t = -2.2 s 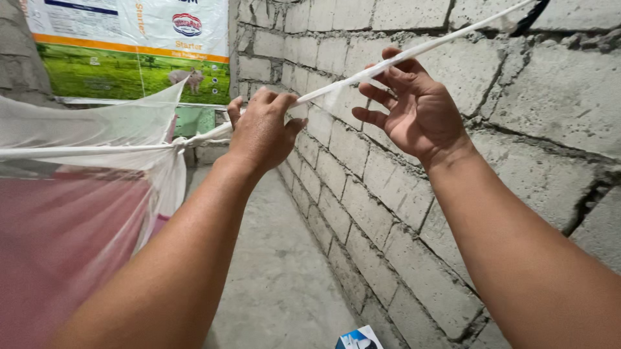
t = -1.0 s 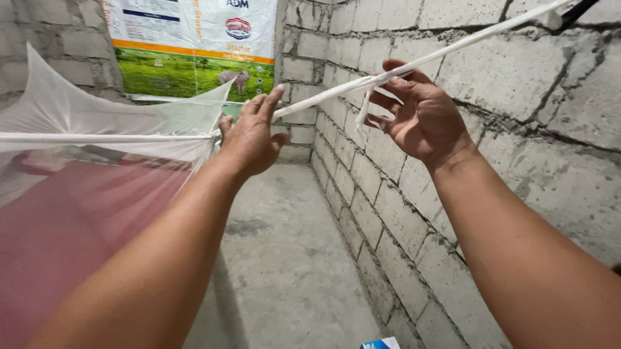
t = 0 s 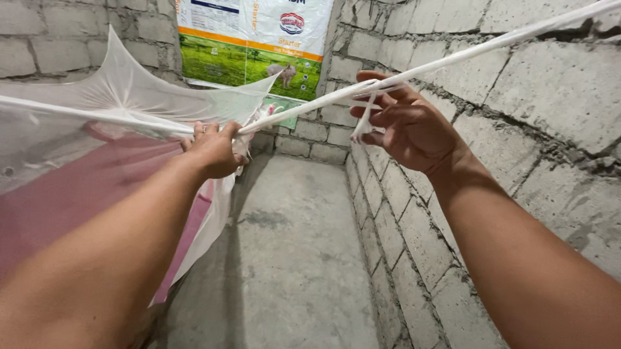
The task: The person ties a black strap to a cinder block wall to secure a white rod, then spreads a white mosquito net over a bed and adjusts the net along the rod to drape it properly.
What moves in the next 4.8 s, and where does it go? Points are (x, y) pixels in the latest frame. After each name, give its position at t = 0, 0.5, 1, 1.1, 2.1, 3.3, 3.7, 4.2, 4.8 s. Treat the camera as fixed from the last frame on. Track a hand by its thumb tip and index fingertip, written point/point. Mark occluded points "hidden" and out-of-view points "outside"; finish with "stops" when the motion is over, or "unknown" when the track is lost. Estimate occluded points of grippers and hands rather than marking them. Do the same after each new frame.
white mosquito net: (121, 155) (111, 151) (114, 148) (113, 148) (115, 160) (94, 168) (101, 167) (103, 150) (121, 150)
left hand: (244, 162)/(238, 127) (209, 169)/(204, 153) (174, 158)/(181, 161) (170, 155)/(178, 158) (151, 144)/(150, 147) (65, 152)/(76, 160) (116, 166)/(124, 139) (196, 177)/(201, 136) (255, 157)/(257, 123)
right hand: (376, 117)/(361, 78) (332, 139)/(321, 118) (303, 185)/(293, 175) (297, 185)/(288, 176) (253, 151)/(252, 123) (229, 156)/(234, 152) (253, 157)/(244, 139) (265, 168)/(251, 149) (294, 154)/(294, 152)

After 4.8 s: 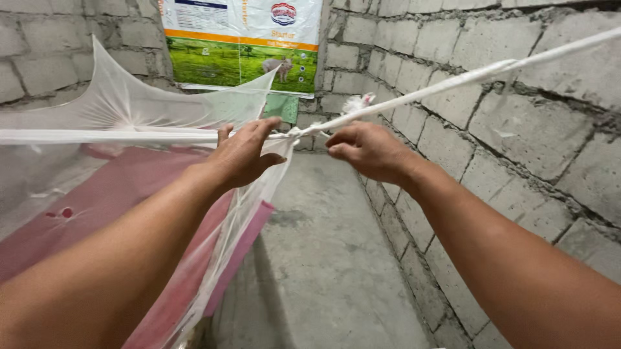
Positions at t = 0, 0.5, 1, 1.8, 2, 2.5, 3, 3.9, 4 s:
white mosquito net: (136, 170) (157, 170) (160, 160) (148, 168) (149, 163) (168, 153) (150, 137) (126, 119) (130, 117)
left hand: (282, 160)/(279, 123) (297, 159)/(291, 149) (256, 123)/(248, 123) (233, 156)/(227, 124) (229, 142)/(223, 132) (184, 84)/(173, 73) (98, 61)/(72, 51) (45, 83)/outside (48, 93)/outside
right hand: (331, 153)/(327, 150) (360, 153)/(353, 144) (368, 165)/(362, 160) (358, 154)/(353, 149) (355, 141)/(349, 138) (336, 103)/(328, 100) (289, 86)/(282, 85) (221, 99)/(201, 68) (219, 99)/(199, 73)

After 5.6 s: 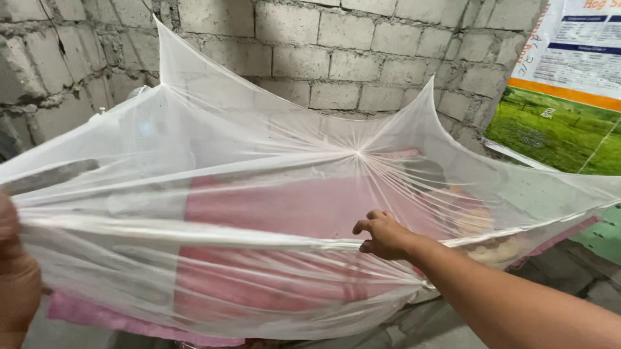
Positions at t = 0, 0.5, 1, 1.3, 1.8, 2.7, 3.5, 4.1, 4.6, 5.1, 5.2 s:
white mosquito net: hidden (301, 203) (315, 206) (322, 206) (333, 203) (334, 191) (333, 196) (342, 197) (338, 196) stops
right hand: (364, 251)/(356, 234) (386, 240)/(377, 218) (407, 248)/(399, 228) (421, 257)/(415, 239) (448, 258)/(442, 238) (425, 253)/(415, 241) (418, 239)/(414, 235) (432, 242)/(431, 238) (422, 242)/(422, 244) (444, 240)/(444, 238) (449, 238)/(445, 234)

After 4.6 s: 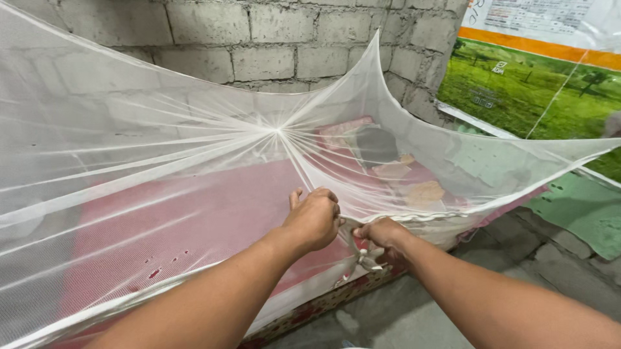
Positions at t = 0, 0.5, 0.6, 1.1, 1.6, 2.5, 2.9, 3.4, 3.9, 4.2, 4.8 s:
white mosquito net: (247, 189) (246, 189) (246, 190) (257, 189) (269, 189) (286, 180) (283, 172) (302, 165) (310, 169) (313, 170) (325, 168)
left hand: (339, 221)/(335, 225) (343, 221)/(340, 225) (342, 221)/(339, 226) (338, 225)/(337, 230) (359, 237)/(354, 220) (380, 225)/(378, 226) (368, 221)/(364, 219) (395, 214)/(391, 202) (394, 211)/(390, 209) (417, 215)/(406, 198) (408, 198)/(405, 198)
right hand: (355, 230)/(357, 232) (381, 225)/(382, 222) (386, 223)/(384, 216) (395, 236)/(388, 226) (388, 218)/(386, 210) (391, 229)/(387, 218) (410, 220)/(407, 211) (403, 197)/(403, 191) (436, 211)/(435, 203) (425, 203)/(423, 197) (448, 214)/(442, 205)

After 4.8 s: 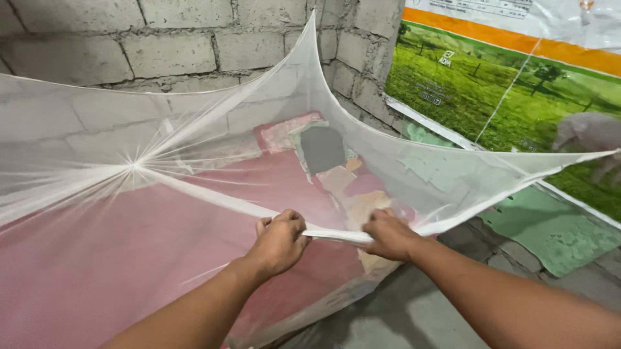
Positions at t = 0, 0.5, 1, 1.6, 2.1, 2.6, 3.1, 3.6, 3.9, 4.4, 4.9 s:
white mosquito net: (199, 199) (216, 199) (239, 192) (255, 195) (270, 189) (283, 179) (294, 177) (308, 175) (310, 173) (324, 180) (313, 185)
left hand: (307, 239)/(307, 236) (338, 246)/(335, 234) (350, 226)/(347, 222) (382, 224)/(380, 221) (390, 223)/(386, 215) (398, 212)/(397, 203) (398, 192)/(401, 188) (395, 196)/(391, 193) (413, 201)/(410, 199) (421, 209)/(415, 210) (418, 215)/(415, 213)
right hand: (368, 251)/(364, 237) (357, 234)/(354, 223) (400, 224)/(396, 214) (407, 237)/(400, 224) (403, 213)/(398, 206) (431, 207)/(430, 204) (426, 190)/(422, 187) (446, 171)/(432, 170) (455, 185)/(445, 186) (506, 173)/(496, 169) (479, 175)/(488, 170)

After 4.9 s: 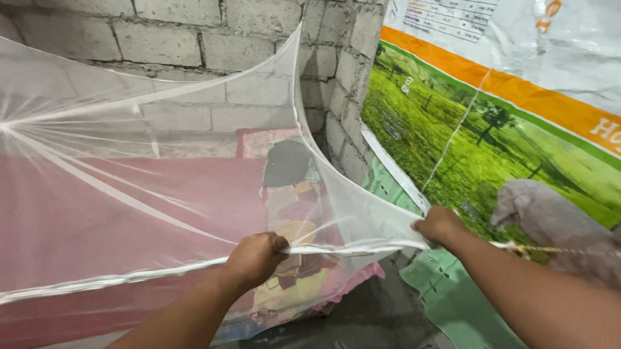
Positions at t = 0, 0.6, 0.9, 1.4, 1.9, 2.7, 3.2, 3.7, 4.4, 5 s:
white mosquito net: (180, 194) (209, 183) (215, 185) (231, 182) (222, 184) (204, 188) (196, 189) (192, 190) (204, 191) (190, 189)
left hand: (285, 255)/(286, 251) (307, 243)/(310, 238) (311, 239)/(313, 237) (330, 239)/(331, 238) (327, 243)/(329, 241) (312, 247)/(312, 244) (307, 268)/(304, 241) (300, 262)/(303, 255) (293, 268)/(301, 242) (295, 255)/(298, 254)
right hand: (413, 225)/(430, 223) (461, 200)/(466, 197) (469, 198)/(476, 197) (496, 192)/(495, 192) (479, 185)/(481, 182) (385, 218)/(388, 205) (393, 231)/(389, 226) (382, 222)/(393, 210) (458, 196)/(457, 193) (367, 234)/(362, 212)

